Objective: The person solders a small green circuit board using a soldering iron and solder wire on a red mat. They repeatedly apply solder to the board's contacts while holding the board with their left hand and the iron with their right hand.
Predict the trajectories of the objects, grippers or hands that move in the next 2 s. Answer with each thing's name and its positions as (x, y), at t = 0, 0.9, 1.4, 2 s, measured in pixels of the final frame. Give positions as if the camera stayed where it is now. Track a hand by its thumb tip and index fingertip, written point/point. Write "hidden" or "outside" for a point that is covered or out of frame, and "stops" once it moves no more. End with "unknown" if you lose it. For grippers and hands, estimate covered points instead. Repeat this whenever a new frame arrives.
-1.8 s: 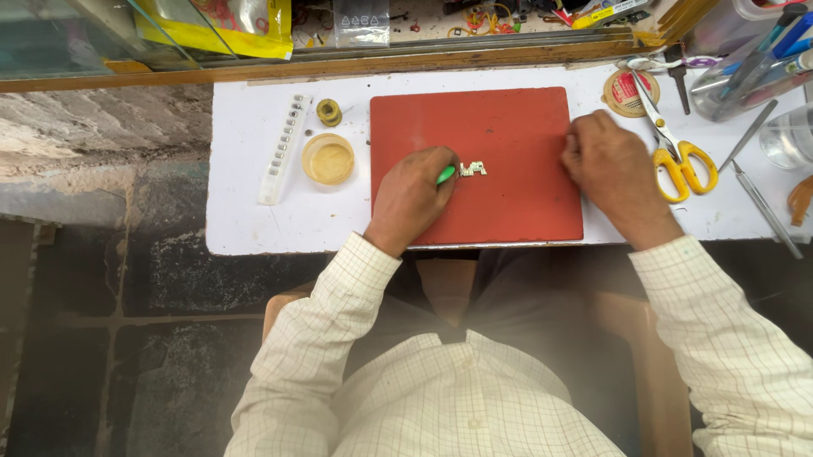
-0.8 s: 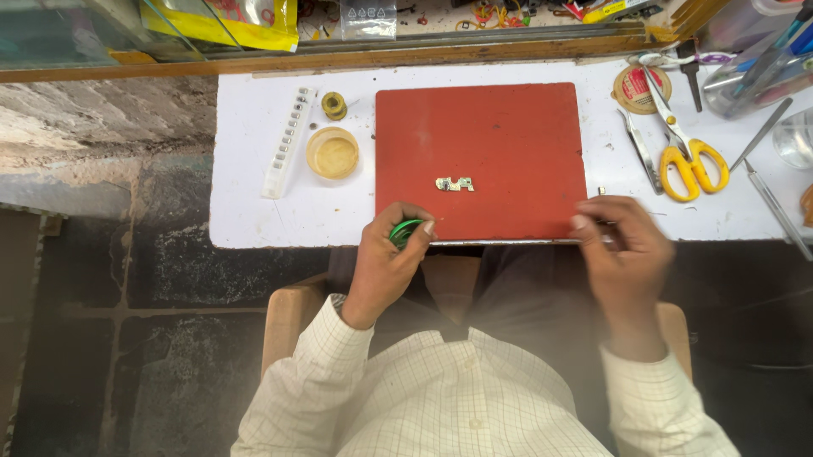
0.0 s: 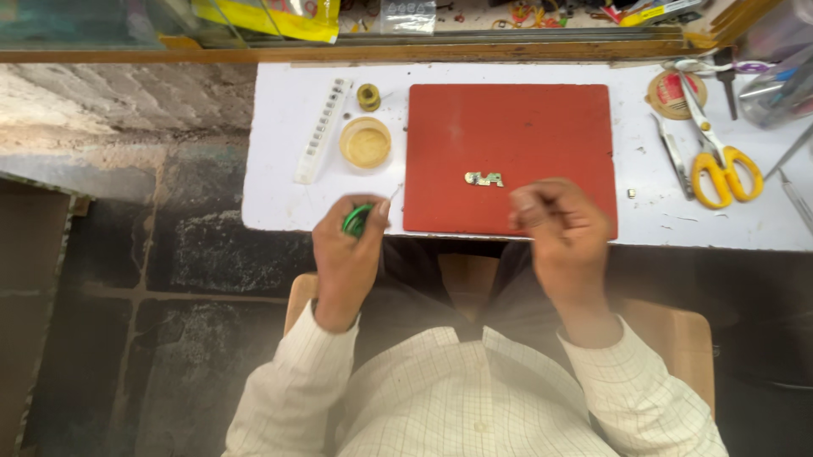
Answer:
green solder wick spool: (357, 220) (349, 135) (353, 131) (330, 79)
left hand: (379, 207)/(379, 207) (360, 143)/(354, 143) (371, 132)/(363, 134) (353, 87)/(353, 97)
right hand: (513, 193)/(509, 192) (378, 175)/(386, 139) (360, 160)/(384, 122) (364, 117)/(380, 82)

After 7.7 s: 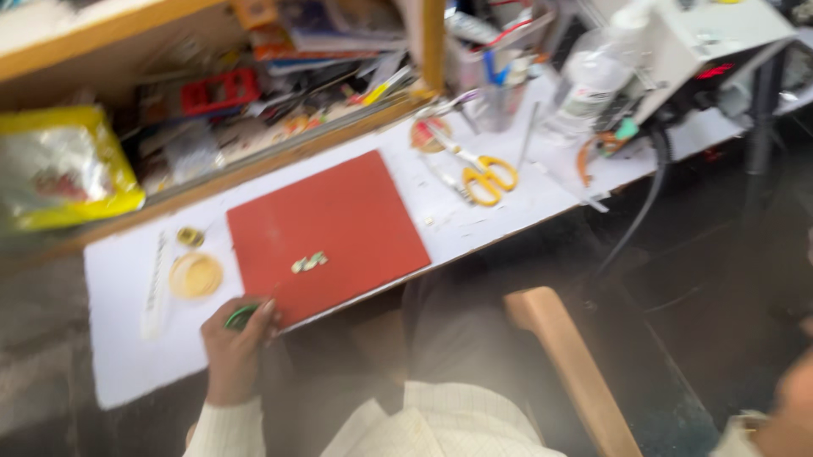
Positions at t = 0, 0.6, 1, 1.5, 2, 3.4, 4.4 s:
green solder wick spool: (241, 315) (250, 325) (256, 328) (261, 334) (209, 344) (213, 317) (220, 321)
soldering iron: hidden (415, 282) (410, 296) (420, 287) (374, 311) (299, 313) (313, 285)
round tub of yellow flux: (196, 275) (196, 275) (196, 275) (196, 275) (196, 275) (224, 284) (233, 286)
left hand: (267, 307)/(269, 308) (276, 312)/(277, 311) (280, 313)/(282, 314) (284, 320)/(286, 320) (236, 317)/(220, 321) (231, 305)/(195, 300) (239, 308)/(201, 304)

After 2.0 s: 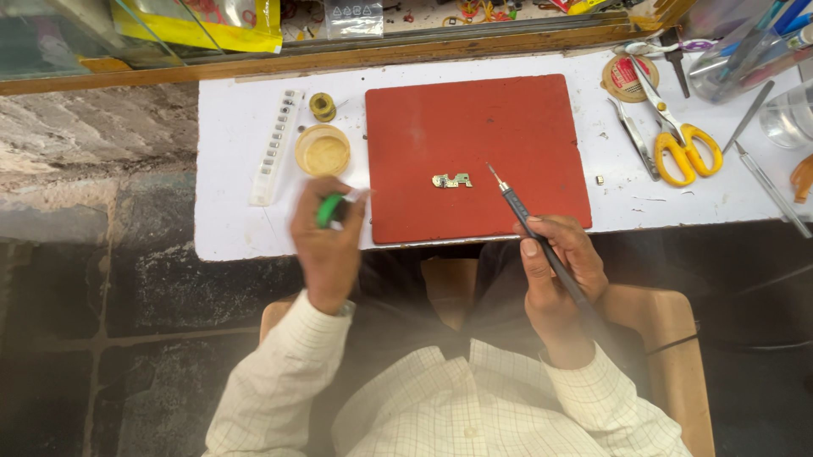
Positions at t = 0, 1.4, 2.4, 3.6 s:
green solder wick spool: (332, 211) (336, 184) (343, 191) (290, 182)
soldering iron: (536, 235) (455, 208) (475, 183) (611, 184)
round tub of yellow flux: (323, 151) (347, 154) (353, 161) (339, 157)
left hand: (365, 193)/(348, 191) (353, 179)/(329, 158) (360, 185)/(335, 165) (350, 176)/(297, 158)
right hand: (524, 243)/(529, 226) (408, 192)/(404, 177) (443, 169)/(440, 165) (609, 167)/(598, 168)

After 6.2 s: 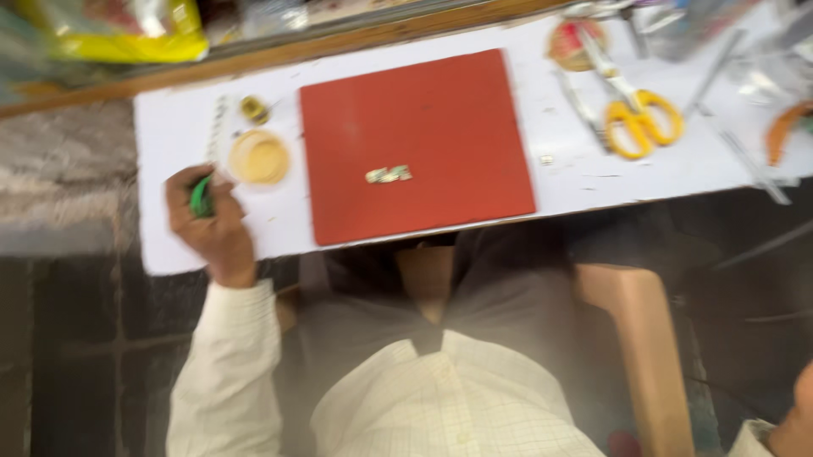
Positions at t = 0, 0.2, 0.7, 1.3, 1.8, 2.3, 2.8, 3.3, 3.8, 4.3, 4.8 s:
green solder wick spool: (202, 197) (233, 205) (357, 200) (343, 172) (333, 149) stops
small green circuit board: (389, 174) (389, 174) (389, 174) (389, 174) (397, 177) stops
soldering iron: hidden (692, 277) (532, 249) (528, 231) (505, 230) (469, 244) (463, 242) (462, 240) (460, 239) stops
left hand: (216, 176)/(207, 168) (248, 183)/(247, 181) (367, 202)/(366, 204) (363, 131)/(344, 127) (384, 187)/(376, 172) (392, 192)/(387, 177) stops

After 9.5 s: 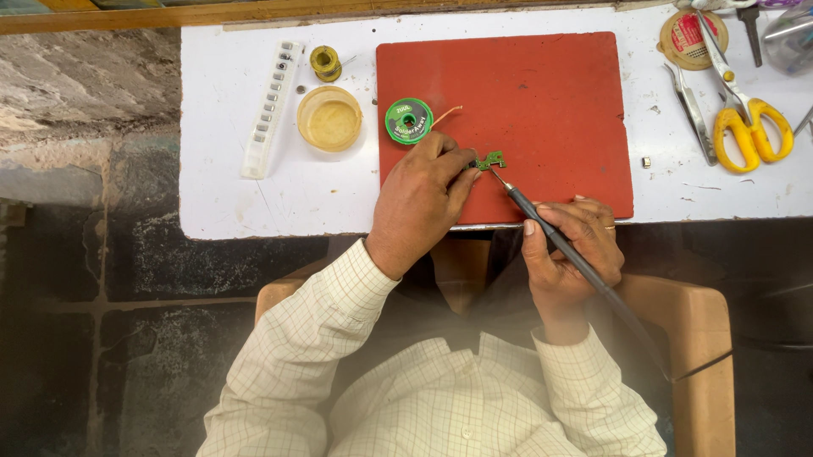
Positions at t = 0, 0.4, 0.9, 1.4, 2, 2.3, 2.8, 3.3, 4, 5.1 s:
soldering iron: (556, 239) (558, 237) (560, 237) (581, 236) (576, 244) (561, 242) stops
left hand: (477, 174)/(473, 161) (477, 174)/(473, 162) (476, 174)/(474, 161) (472, 162)/(468, 154) (497, 136)/(496, 125) stops
right hand: (529, 218)/(539, 211) (531, 216)/(543, 211) (533, 214)/(545, 209) (557, 220)/(571, 214) (548, 226)/(560, 217) (538, 225)/(550, 217) (532, 224)/(545, 215) stops

